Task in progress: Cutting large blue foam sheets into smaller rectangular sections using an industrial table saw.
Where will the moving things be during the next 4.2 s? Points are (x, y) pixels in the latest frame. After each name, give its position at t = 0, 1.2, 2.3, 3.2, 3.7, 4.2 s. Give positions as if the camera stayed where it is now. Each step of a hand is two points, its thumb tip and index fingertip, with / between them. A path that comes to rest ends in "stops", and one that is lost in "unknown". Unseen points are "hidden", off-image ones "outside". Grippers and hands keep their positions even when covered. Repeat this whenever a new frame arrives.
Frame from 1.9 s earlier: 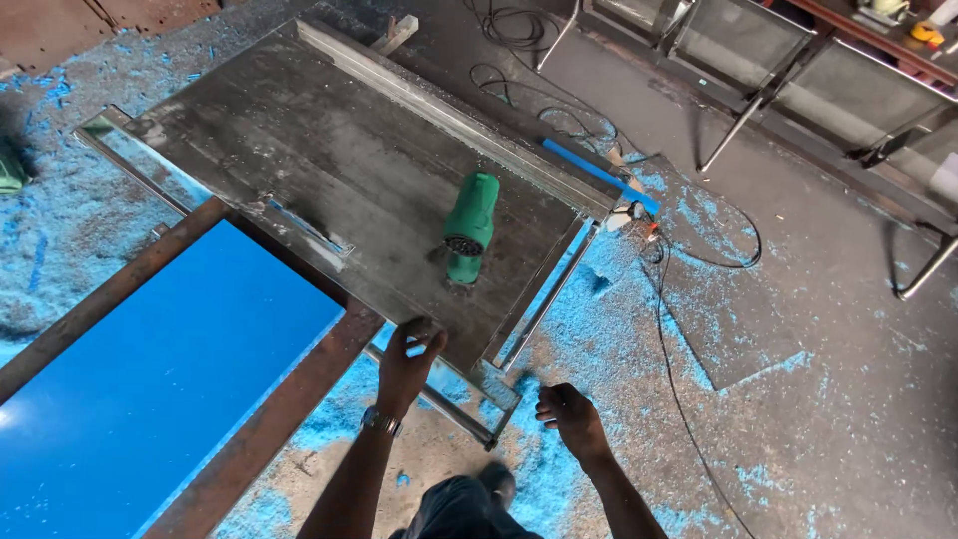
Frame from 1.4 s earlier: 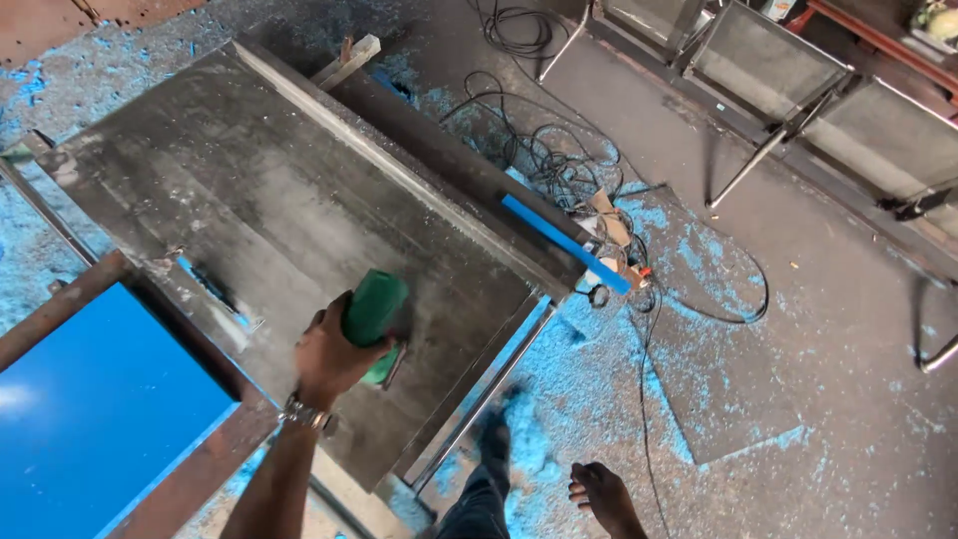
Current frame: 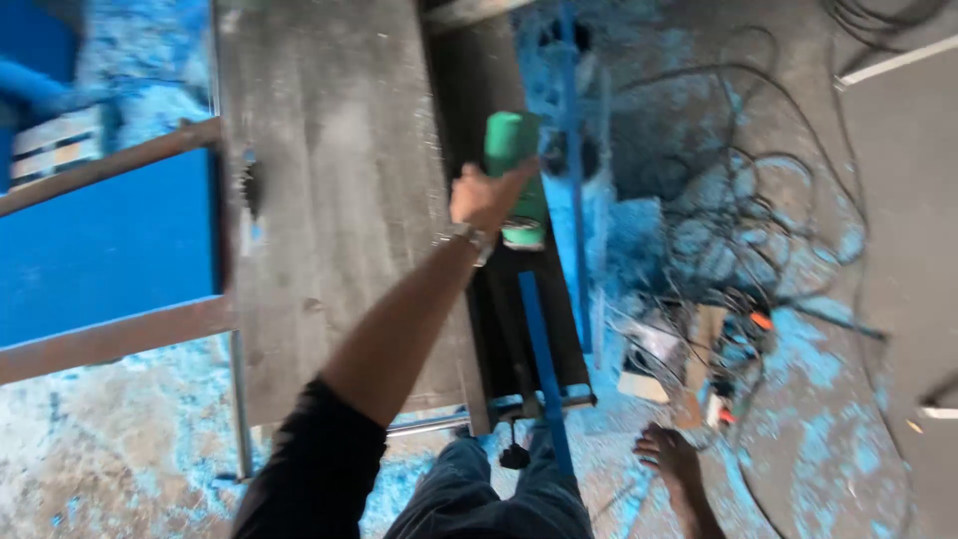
green cordless power tool: (513, 172) (501, 203) stops
rusty metal sliding table: (112, 337) (112, 337) (112, 337) (112, 337) (68, 288) (79, 332)
left hand: (534, 168)/(485, 188) (531, 382)/(513, 329) (336, 521)/(337, 515) (162, 537)/(181, 536) unknown
right hand: (655, 429)/(645, 435) (595, 303)/(581, 310) unknown

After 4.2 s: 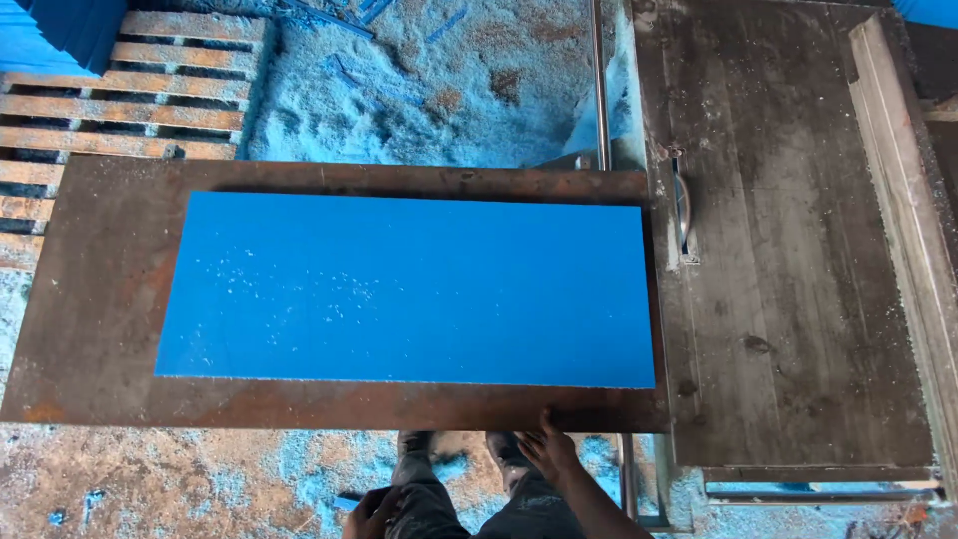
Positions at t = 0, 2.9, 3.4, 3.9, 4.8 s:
blue foam sheet: (412, 290) (565, 349) (563, 363) (562, 377) (579, 350)
rusty metal sliding table: (344, 295) (422, 270) stops
right hand: (547, 413)/(535, 422) (831, 276)/(806, 291) (831, 489)/(803, 510) (794, 451)/(768, 466) (849, 438)/(826, 456)

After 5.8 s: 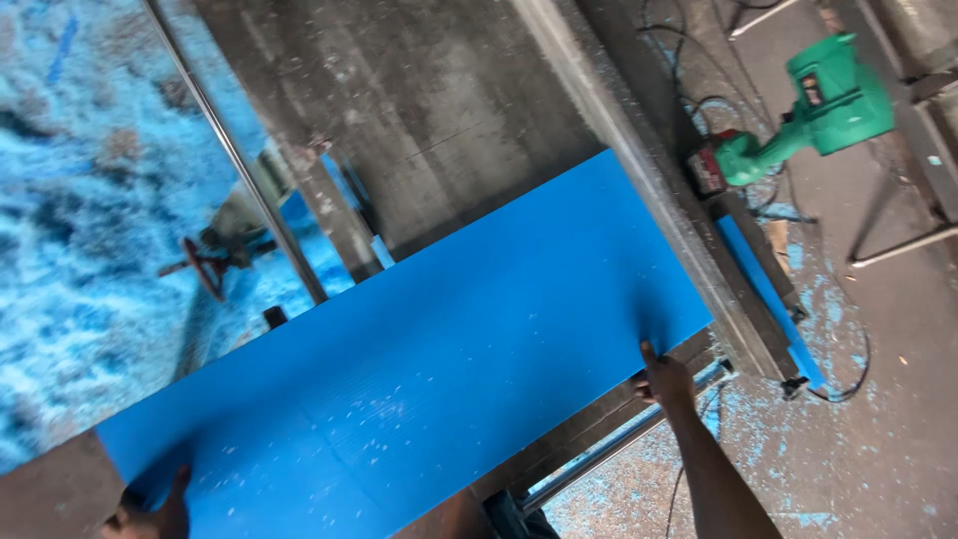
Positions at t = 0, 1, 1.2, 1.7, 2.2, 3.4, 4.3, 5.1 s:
blue foam sheet: (412, 371) (435, 361) (428, 375) (413, 378) (430, 364) (419, 335) (396, 319) (376, 299)
rusty metal sliding table: (60, 487) (60, 487) (60, 487) (60, 487) (60, 487) outside outside (134, 478)
left hand: (181, 468)/(103, 486) (356, 535)/(309, 497) outside/(310, 501) outside/(308, 498) (356, 534)/(305, 496) (341, 510)/(289, 469) (324, 489)/(272, 444) (309, 460)/(258, 412)
right hand: (646, 345)/(641, 382) (579, 397)/(584, 341) (577, 398)/(584, 341) (577, 396)/(583, 346) (578, 398)/(582, 349) (565, 370)/(567, 322) (551, 346)/(552, 297) (540, 322)/(537, 269)

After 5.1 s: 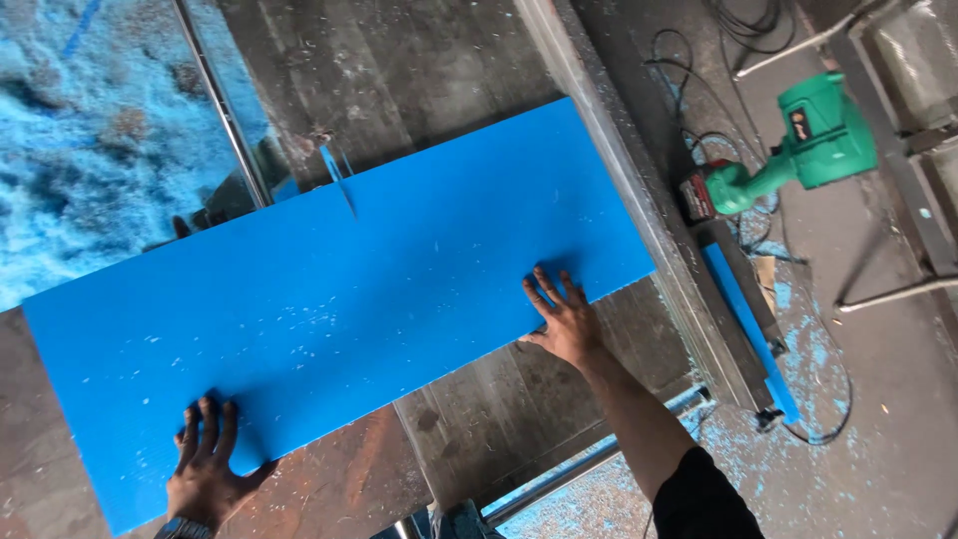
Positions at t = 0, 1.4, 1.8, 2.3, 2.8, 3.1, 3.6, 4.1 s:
blue foam sheet: (359, 299) (360, 245) (349, 220) (339, 203) (319, 203) (318, 204) (331, 192) (334, 189)
rusty metal sliding table: (90, 464) outside (0, 392) (23, 325) (229, 365) (236, 373) (9, 344) (7, 344)
left hand: (273, 459)/(226, 404) (257, 416)/(213, 360) (248, 385)/(206, 327) (236, 357)/(199, 296) (229, 354)/(194, 287) (223, 355)/(189, 285) (224, 350)/(189, 283) (231, 345)/(190, 284)
right hand: (524, 337)/(524, 283) (512, 296)/(505, 244) (498, 271)/(492, 218) (482, 249)/(478, 197) (485, 246)/(475, 190) stops

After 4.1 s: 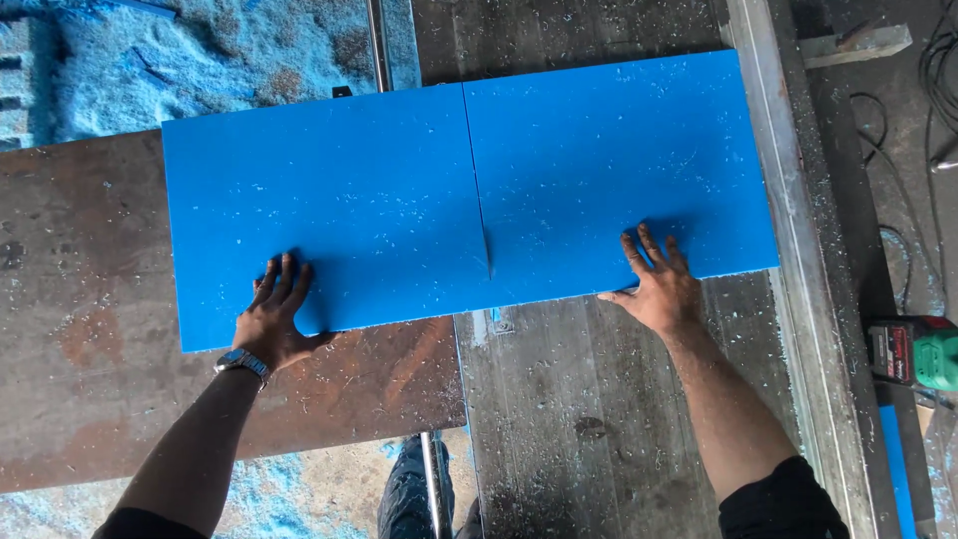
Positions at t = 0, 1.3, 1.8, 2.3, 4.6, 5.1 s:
blue foam sheet: (470, 199) (282, 212) (283, 208) (339, 191) (397, 349) outside
rusty metal sliding table: (150, 307) (129, 309) (94, 320) (258, 94) stops
left hand: (334, 334)/(309, 266) (291, 329)/(250, 262) (282, 330)/(247, 273) (289, 301)/(290, 266) unknown
right hand: (612, 291)/(622, 236) (688, 256)/(701, 233) unknown

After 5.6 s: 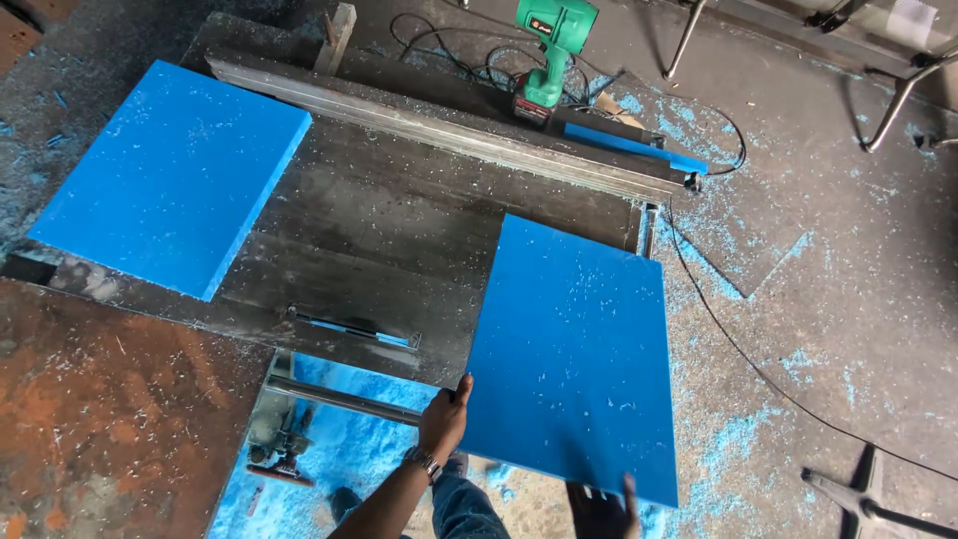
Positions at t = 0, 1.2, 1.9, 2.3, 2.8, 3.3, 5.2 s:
blue foam sheet: (573, 356) (570, 261) stops
cut blue foam section: (175, 177) (175, 177) (169, 191) (7, 309) outside outside hidden
left hand: (467, 382)/(460, 417) (97, 399)/(106, 395) (87, 237)/(103, 255) outside/(7, 424) outside outside outside

